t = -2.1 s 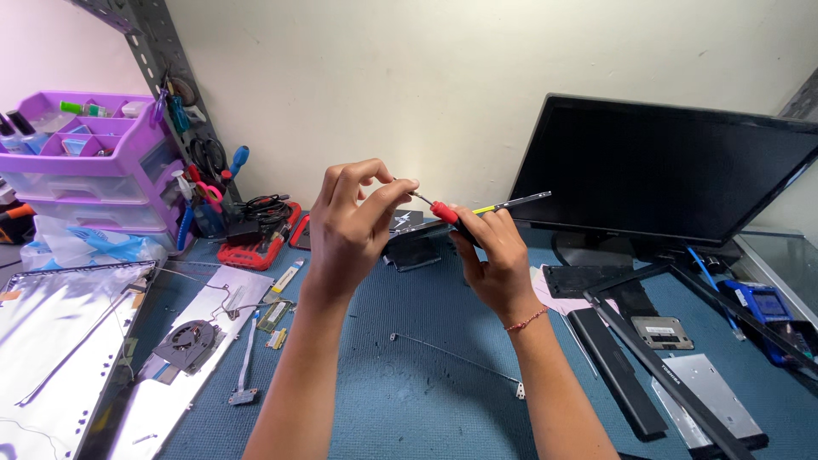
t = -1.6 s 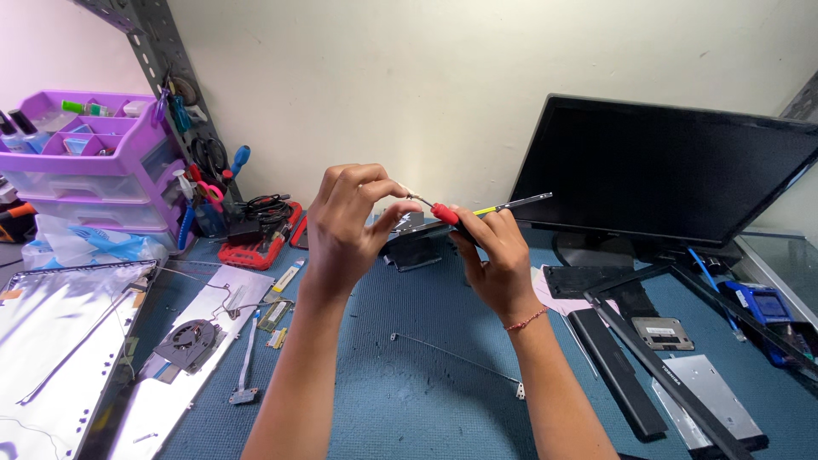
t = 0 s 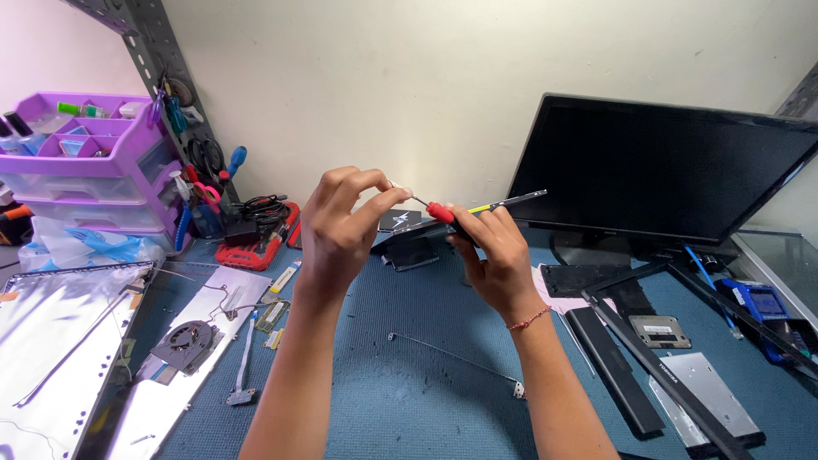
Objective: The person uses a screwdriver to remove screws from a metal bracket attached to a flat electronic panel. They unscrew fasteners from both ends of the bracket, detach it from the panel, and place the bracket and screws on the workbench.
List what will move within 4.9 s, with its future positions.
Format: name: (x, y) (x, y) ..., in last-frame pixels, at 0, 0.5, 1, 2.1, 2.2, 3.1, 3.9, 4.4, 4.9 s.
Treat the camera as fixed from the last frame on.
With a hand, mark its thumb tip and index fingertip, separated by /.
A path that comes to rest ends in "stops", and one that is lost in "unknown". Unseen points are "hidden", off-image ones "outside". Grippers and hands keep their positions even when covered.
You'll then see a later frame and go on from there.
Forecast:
left hand: (384, 190)/(406, 194) (393, 194)/(405, 197) (400, 192)/(399, 186) stops

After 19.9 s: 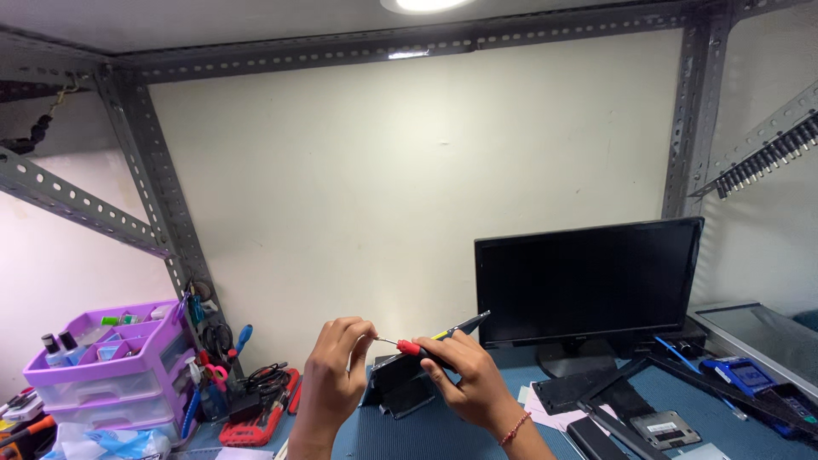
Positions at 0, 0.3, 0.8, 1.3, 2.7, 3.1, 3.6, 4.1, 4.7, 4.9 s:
red and black handled screwdriver: (408, 348) (407, 348) (405, 349) (403, 352) (402, 353) (404, 357) (405, 356) (405, 356) (408, 347) (420, 335)
left hand: (364, 338)/(373, 338) (364, 337)/(372, 338) (365, 339)/(375, 338) (361, 336)/(368, 337) (362, 338)/(359, 338) (362, 339)/(359, 343) (365, 341)/(361, 344) (362, 345)/(362, 343) (386, 375)/(343, 363) (395, 379)/(392, 365)

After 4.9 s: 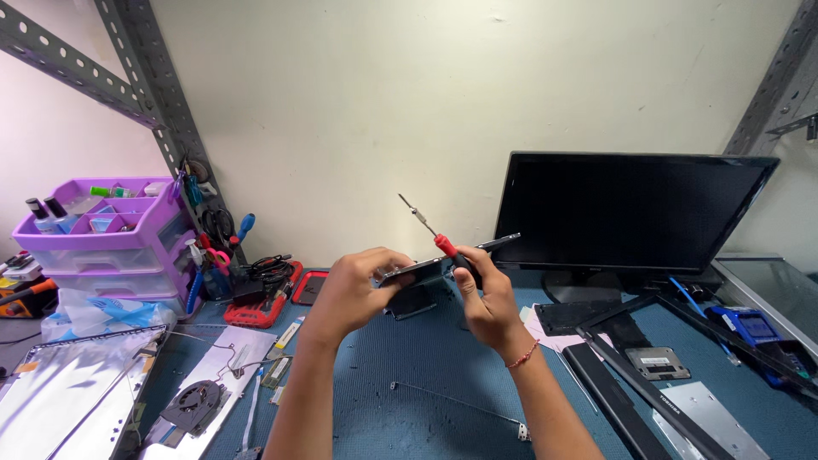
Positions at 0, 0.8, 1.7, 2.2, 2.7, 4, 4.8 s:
red and black handled screwdriver: (444, 244) (545, 260) (474, 269) (495, 285) (541, 236) (521, 261) (515, 251)
flat LCD panel with hinge bracket: (435, 270) (401, 242) (376, 258) (402, 307) (451, 307) (446, 269) (437, 262)
left hand: (412, 285)/(411, 271) (355, 246)/(346, 248) (273, 218)/(275, 216) (287, 228)/(277, 206) (309, 224)/(327, 214) (396, 261)/(395, 259) (410, 251)/(423, 236)
right hand: (462, 268)/(452, 250) (501, 242)/(521, 255) (462, 300)/(482, 293) (479, 323)/(507, 313) (501, 262)/(533, 268) (492, 265)/(485, 271) (504, 250)/(494, 263)

